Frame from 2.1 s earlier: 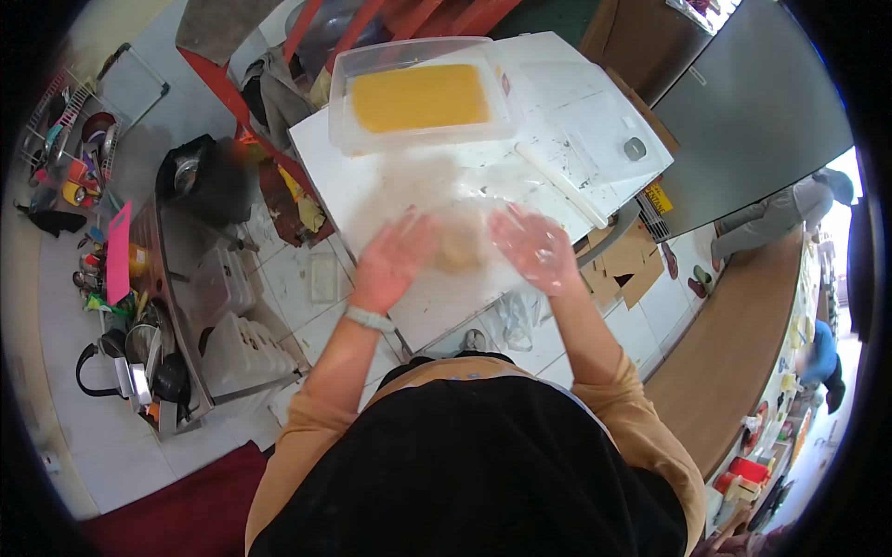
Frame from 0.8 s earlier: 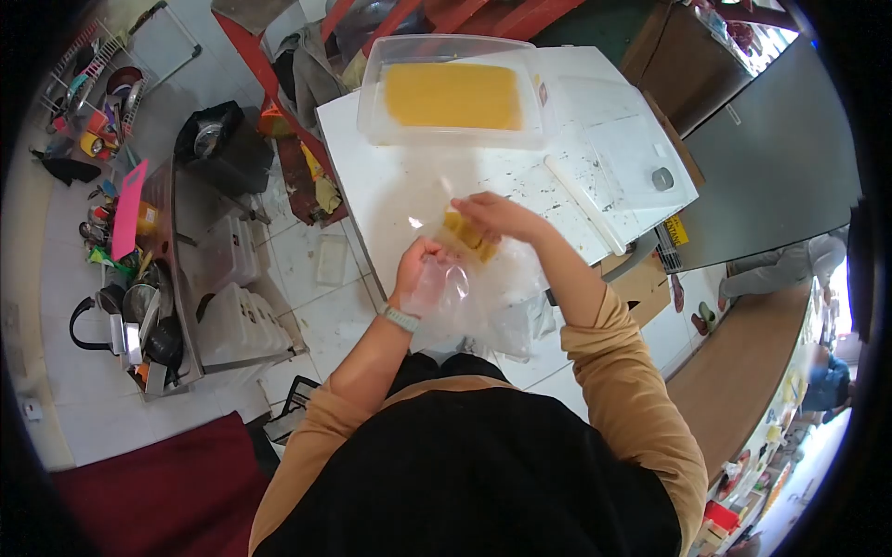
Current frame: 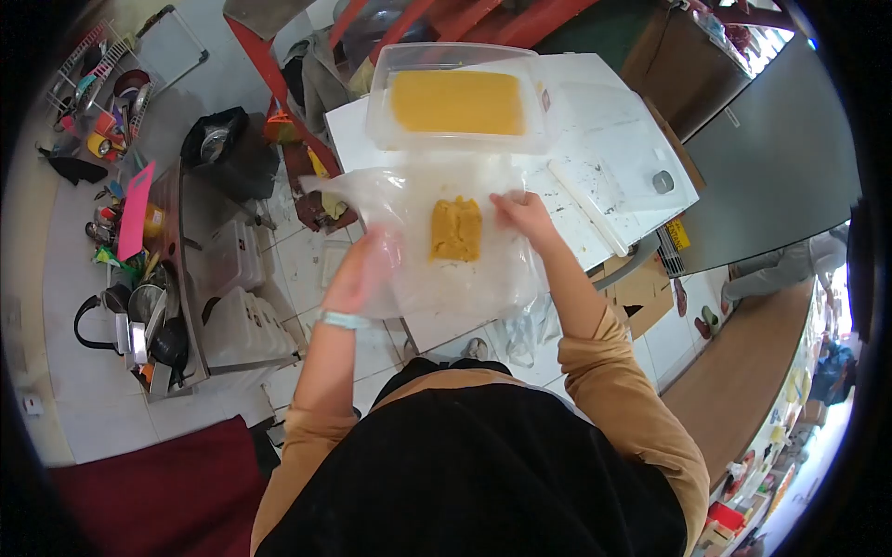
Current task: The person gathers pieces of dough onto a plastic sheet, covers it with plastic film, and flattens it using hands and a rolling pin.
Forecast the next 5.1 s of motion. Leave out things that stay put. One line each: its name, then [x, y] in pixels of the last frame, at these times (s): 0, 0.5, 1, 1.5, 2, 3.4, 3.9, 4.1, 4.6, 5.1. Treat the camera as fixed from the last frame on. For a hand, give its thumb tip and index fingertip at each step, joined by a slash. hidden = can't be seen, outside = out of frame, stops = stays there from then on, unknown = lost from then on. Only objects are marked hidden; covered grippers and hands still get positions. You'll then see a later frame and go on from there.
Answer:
yellow dough lump: [454, 230] [448, 240] [457, 229] [449, 231] [461, 250] stops
clear plastic sheet: [443, 235] [444, 238] [434, 229] [427, 224] [436, 225] [490, 228] [486, 232] [493, 208] [466, 253] [476, 244]
left hand: [369, 229]/[394, 230] [419, 207]/[439, 203] [361, 267]/[403, 276] [439, 215]/[449, 222] [327, 220]/[332, 212] [483, 312]/[480, 302] [425, 193]/[420, 191] [380, 210]/[384, 211] [387, 285]/[390, 266] [398, 235]/[398, 240]
right hand: [496, 197]/[494, 205] [462, 210]/[464, 203] [515, 175]/[532, 157] [445, 217]/[455, 218] [524, 209]/[534, 219] [571, 187]/[599, 166] [541, 269]/[561, 260] [580, 259]/[585, 243] [544, 331]/[543, 317] [568, 249]/[561, 255]

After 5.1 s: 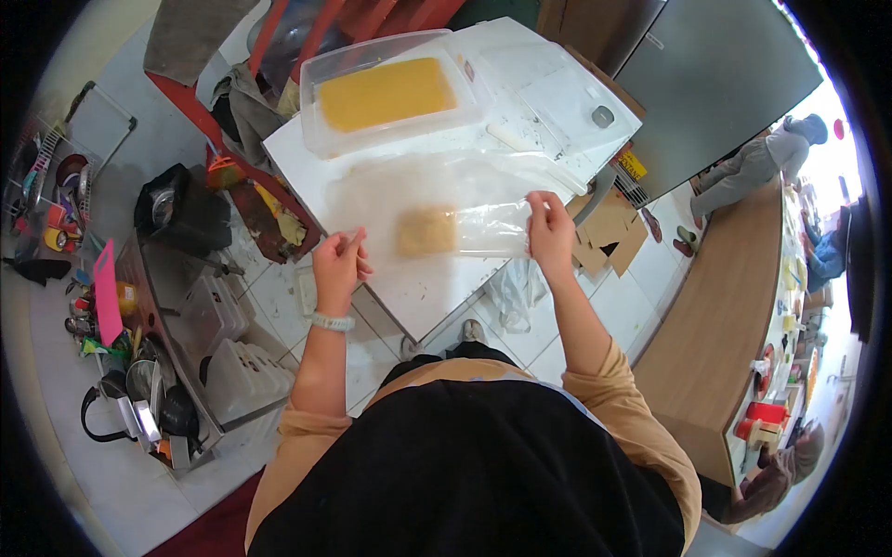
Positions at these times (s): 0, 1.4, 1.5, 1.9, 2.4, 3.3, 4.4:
left hand: [362, 232]/[363, 238] [358, 279]/[358, 272] [353, 272]/[355, 266] [344, 252]/[348, 249] [347, 241]/[354, 252] [371, 181]/[373, 159] [380, 181]/[373, 169]
right hand: [528, 199]/[523, 206] [521, 277]/[525, 259] [522, 270]/[525, 245] [525, 263]/[534, 233] [533, 232]/[543, 225] [506, 183]/[508, 168] [491, 179]/[492, 168]

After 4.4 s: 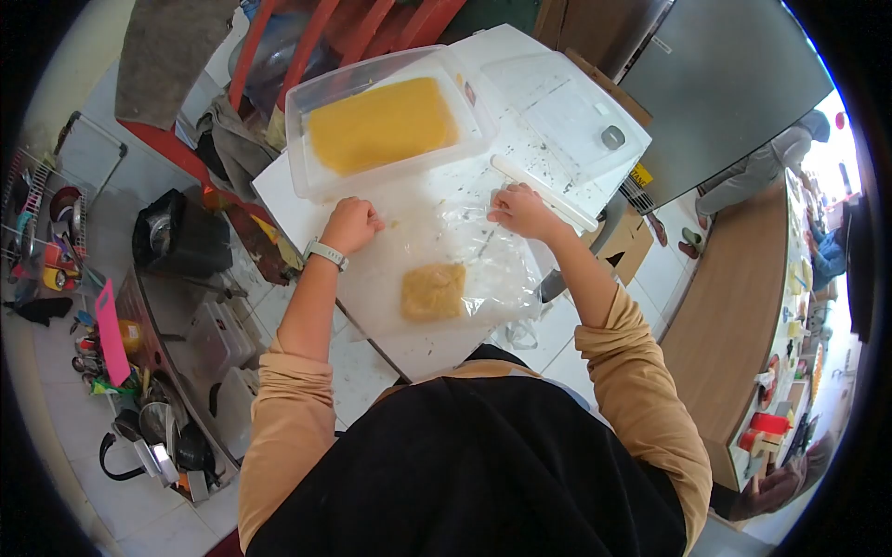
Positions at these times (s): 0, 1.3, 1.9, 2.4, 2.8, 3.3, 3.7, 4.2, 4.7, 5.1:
yellow dough lump: [433, 292] [437, 230] stops
left hand: [379, 226]/[371, 213] [352, 295]/[345, 290] [373, 330]/[356, 300] [367, 336]/[349, 311] [370, 340]/[358, 332] [475, 346]/[481, 328] [467, 345]/[475, 333] [464, 347]/[472, 336] [463, 337]/[476, 321] [461, 342]/[473, 325]
right hand: [497, 219]/[498, 207] [548, 280]/[549, 276] [530, 310]/[546, 279] [538, 320]/[552, 295] [531, 312]/[545, 304] [534, 319]/[547, 302] [532, 323]/[542, 307] [531, 326]/[542, 306] [533, 328]/[541, 304] [419, 270]/[409, 240]

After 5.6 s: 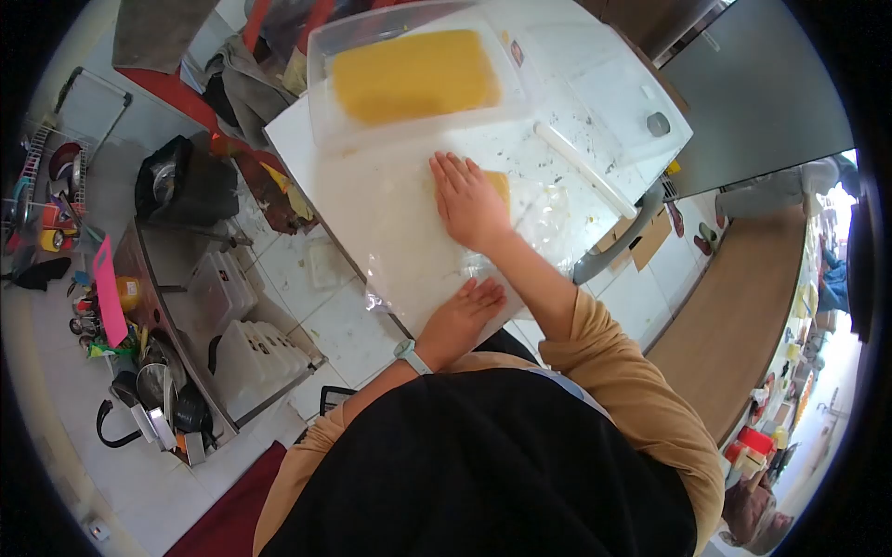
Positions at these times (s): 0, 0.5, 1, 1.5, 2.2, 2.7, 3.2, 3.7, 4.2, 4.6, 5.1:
white rolling pin: [585, 168] [585, 168] [585, 168] [585, 168] [474, 177] [470, 196] [477, 211] [470, 232] [486, 217] [465, 231] [490, 172]
left hand: [484, 316]/[502, 298] [482, 217]/[476, 185] [491, 193]/[481, 157] [438, 197]/[423, 162] [463, 144]/[460, 138] [458, 181]/[455, 148] [459, 188]/[453, 153] [456, 234]/[453, 189] [476, 316]/[489, 280] [494, 328]/[503, 291] [493, 329]/[512, 289]
right hand: [439, 192]/[437, 159] [464, 169]/[472, 132] [451, 210]/[458, 164] [520, 201]/[531, 174] [495, 197]/[499, 177] [494, 194]/[498, 159] [507, 194]/[509, 159] [493, 245]/[497, 206] [514, 250]/[502, 213] [485, 249]/[457, 218] [488, 192]/[467, 164]

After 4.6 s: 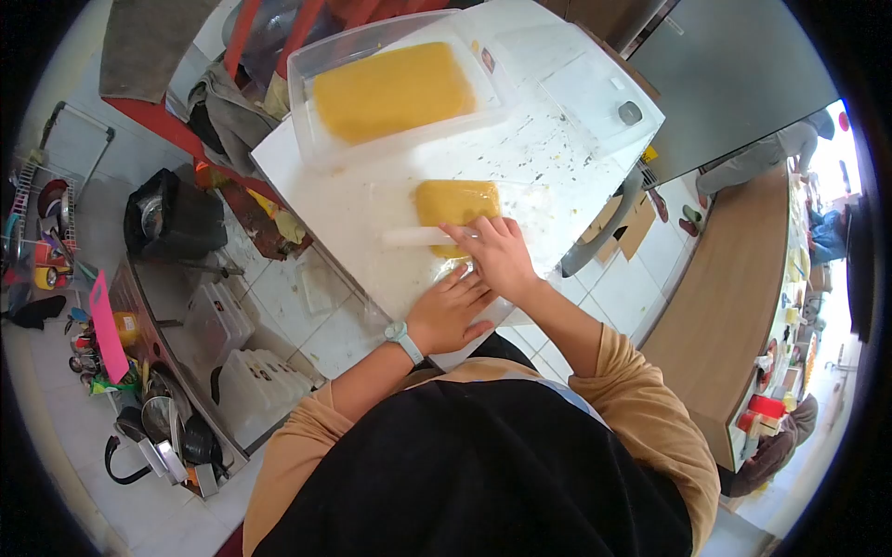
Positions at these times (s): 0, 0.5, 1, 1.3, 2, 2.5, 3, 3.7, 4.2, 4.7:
yellow dough lump: [457, 216] [457, 216] [457, 216] [457, 216] [457, 216] [471, 219] [460, 237] stops
clear plastic sheet: [452, 253] [452, 253] [452, 253] [452, 253] [452, 253] [488, 239] [483, 248] [475, 251] stops
white rolling pin: [454, 235] [474, 179] [448, 225] [463, 224] [508, 244] [563, 302] [586, 319] [443, 235] [459, 221] [444, 258]
left hand: [493, 324]/[498, 288] [493, 325]/[506, 285] [432, 196]/[429, 171] [437, 201]/[424, 168] [437, 205]/[421, 173] [461, 219]/[455, 196] [441, 241]/[449, 218] [409, 329]/[441, 319] [419, 325]/[455, 311] [414, 333]/[446, 323]
right hand: [476, 250]/[446, 222] [474, 195]/[451, 170] [441, 219]/[457, 171] [461, 217]/[474, 176] [493, 242]/[525, 179] [554, 291]/[593, 280] [573, 316]/[592, 294] [430, 242]/[428, 212] [446, 222]/[443, 191] [433, 261]/[434, 229]

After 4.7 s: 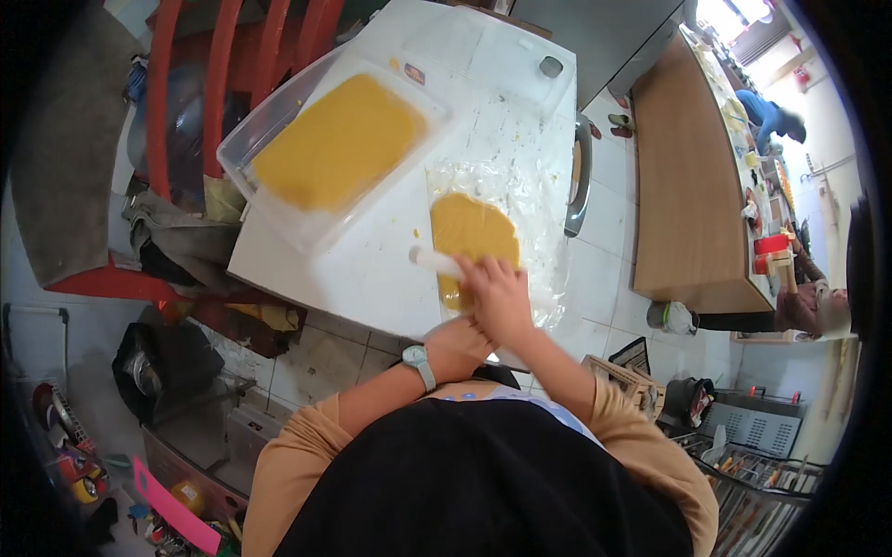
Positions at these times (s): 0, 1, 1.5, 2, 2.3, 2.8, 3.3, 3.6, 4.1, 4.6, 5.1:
white rolling pin: [481, 276] [498, 216] [487, 245] [498, 281] [507, 301] [466, 252] [428, 242] [453, 257] [487, 255] [516, 269] [520, 199]
left hand: [485, 354]/[507, 329] [502, 316]/[516, 277] [485, 195]/[486, 182] [483, 203]/[489, 179] [486, 203]/[495, 173] [392, 249]/[389, 245] [419, 272]/[401, 252] [430, 276]/[392, 269] [465, 278]/[421, 278] [501, 293]/[463, 291] [500, 341]/[472, 349]
right hand: [473, 284]/[461, 255] [483, 218]/[471, 195] [471, 254]/[458, 238] [481, 298]/[463, 286] [495, 316]/[474, 306] [472, 265]/[442, 266] [447, 250]/[417, 235] [438, 235]/[405, 229] [482, 226]/[445, 217] [517, 240]/[489, 227] [548, 193]/[536, 178]

